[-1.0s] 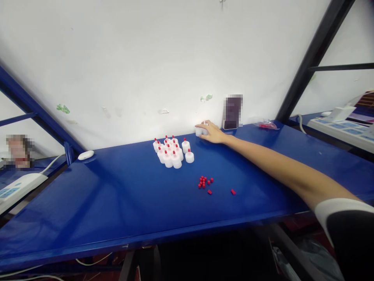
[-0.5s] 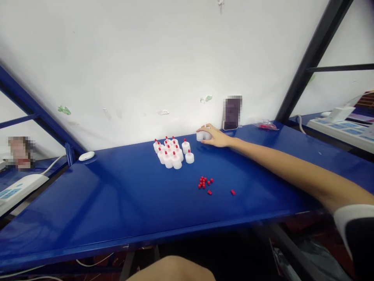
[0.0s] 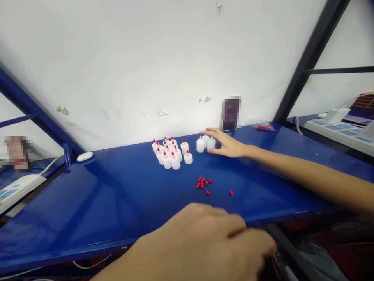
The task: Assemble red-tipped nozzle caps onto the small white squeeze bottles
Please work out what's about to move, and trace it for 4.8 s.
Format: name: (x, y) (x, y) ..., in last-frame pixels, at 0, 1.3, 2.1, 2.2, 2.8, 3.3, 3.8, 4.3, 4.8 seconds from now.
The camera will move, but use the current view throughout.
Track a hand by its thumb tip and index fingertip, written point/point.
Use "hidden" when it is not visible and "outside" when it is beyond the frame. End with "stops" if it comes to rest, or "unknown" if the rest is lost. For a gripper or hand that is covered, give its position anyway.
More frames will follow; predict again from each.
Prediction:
white nozzle cap: hidden (212, 146) (222, 167) (223, 169) (227, 166) (227, 164) (224, 160) (223, 156) (205, 147)
small red tip: (231, 193) (235, 185) (211, 164) (212, 164) (216, 166) (218, 161) (219, 160) (219, 157) (204, 152)
right hand: (208, 152)/(201, 135) (214, 143)/(212, 143) (216, 159)/(206, 154) (216, 160)/(206, 155) (214, 155)/(211, 164) (215, 152)/(215, 164) (216, 145)/(213, 158) (216, 144)/(216, 154) (200, 148)/(197, 145)

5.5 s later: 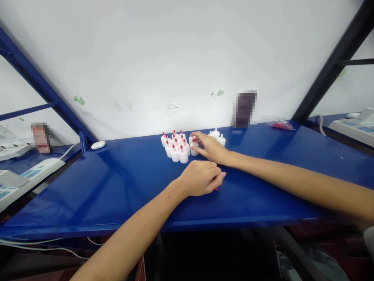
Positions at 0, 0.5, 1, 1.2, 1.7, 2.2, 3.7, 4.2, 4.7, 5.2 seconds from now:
white nozzle cap: (221, 140) (221, 140) (221, 140) (224, 143) (223, 153) (225, 155) (214, 159) (215, 159) (217, 160) (220, 150)
small red tip: hidden hidden hidden hidden (219, 176) (208, 152) (209, 149) (211, 150) (216, 151) (221, 144)
left hand: (225, 175)/(214, 181) (217, 167)/(213, 173) (218, 178)/(220, 175) (216, 180)/(218, 183) (212, 191)/(216, 192) (213, 154)/(209, 154) (212, 148)/(209, 151) (213, 149)/(210, 154) (205, 146)/(207, 153) (207, 150)/(210, 156)
right hand: (193, 147)/(190, 137) (227, 140)/(224, 136) (225, 143)/(218, 140) (228, 141)/(220, 138) (226, 156)/(217, 158) (226, 161)/(219, 157) (220, 159)/(212, 158) (218, 160)/(214, 161) (221, 161)/(214, 154) (220, 150)/(223, 145)

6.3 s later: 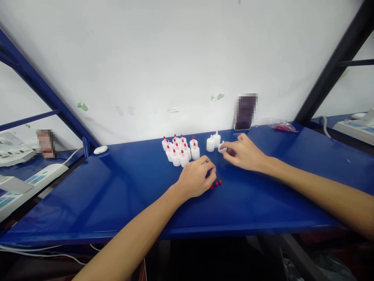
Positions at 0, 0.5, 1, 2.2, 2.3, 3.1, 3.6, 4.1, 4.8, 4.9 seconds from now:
white nozzle cap: (221, 147) (221, 147) (221, 147) (218, 163) (218, 163) (221, 161) (221, 160) (215, 156) (199, 161) (199, 162)
small red tip: hidden hidden hidden (210, 154) (211, 155) (219, 153) (219, 153) (210, 152) (202, 154) (200, 154)
left hand: (214, 170)/(214, 172) (213, 170)/(214, 170) (223, 184)/(223, 182) (213, 155)/(214, 157) (213, 155)/(213, 158) (204, 148)/(208, 159) (210, 156)/(213, 154) (219, 160)/(215, 149) (198, 156)/(201, 153) (198, 157)/(200, 154)
right hand: (222, 152)/(219, 151) (225, 153)/(218, 147) (223, 152)/(217, 147) (222, 164)/(211, 161) (222, 164)/(211, 159) (223, 164)/(221, 159) (222, 161)/(225, 157) (221, 161)/(215, 160) (222, 156)/(217, 150) (222, 157)/(216, 151)

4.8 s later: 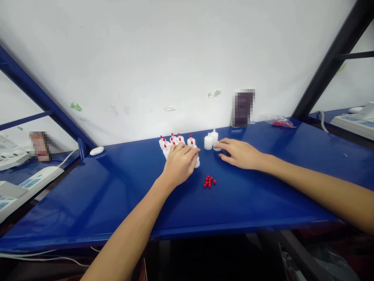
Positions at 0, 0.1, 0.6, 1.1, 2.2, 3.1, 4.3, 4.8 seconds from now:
white nozzle cap: (217, 148) (217, 148) (216, 154) (213, 151) (214, 164) (215, 160) (221, 172) (222, 171)
small red tip: hidden hidden hidden hidden (208, 156) hidden (219, 163) (221, 165)
left hand: (196, 155)/(199, 151) (196, 155)/(198, 153) (219, 186)/(218, 181) (215, 183)/(215, 183) (208, 155)/(208, 155) (213, 165)/(218, 152) (214, 178)/(225, 155) (218, 176)/(229, 155)
right hand: (220, 154)/(215, 148) (220, 155)/(214, 149) (217, 157)/(209, 154) (217, 155)/(206, 152) (218, 165)/(207, 165) (213, 162)/(209, 153) (217, 176)/(221, 171) (218, 175)/(223, 172)

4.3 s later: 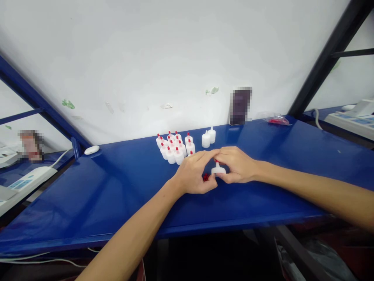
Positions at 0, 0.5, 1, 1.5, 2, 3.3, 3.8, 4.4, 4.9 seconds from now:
white nozzle cap: (218, 169) (219, 169) (221, 171) (211, 160) hidden (199, 154) stops
white nozzle cap: (206, 137) (206, 137) (206, 137) (206, 137) (206, 137) (206, 137) (205, 139) (215, 154) (214, 163)
small red tip: (216, 161) (219, 163) (220, 165) (214, 156) hidden (199, 149) stops
left hand: (212, 176)/(222, 153) (215, 174)/(226, 152) (216, 175)/(230, 152) (203, 162)/(217, 146) (200, 158)/(208, 153) (211, 179)/(209, 176) (212, 176)/(209, 178) (202, 151)/(200, 157) (205, 153)/(204, 159)
right hand: (214, 174)/(218, 169) (215, 172)/(220, 170) (217, 174)/(222, 172) (209, 162)/(216, 164) (209, 158)/(209, 159) (213, 151)/(202, 138) (214, 150)/(203, 138) (218, 152)/(211, 155) (218, 160)/(210, 163)

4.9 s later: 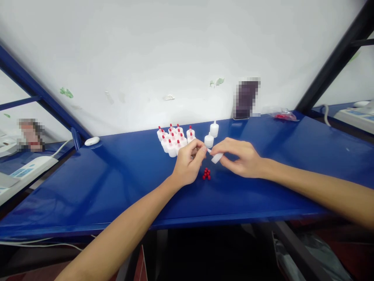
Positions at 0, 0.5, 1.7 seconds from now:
left hand: (208, 147)/(205, 153) (207, 146)/(210, 149) (213, 162)/(217, 159)
right hand: (220, 155)/(212, 157) (218, 156)/(212, 156) (215, 164)/(201, 149)

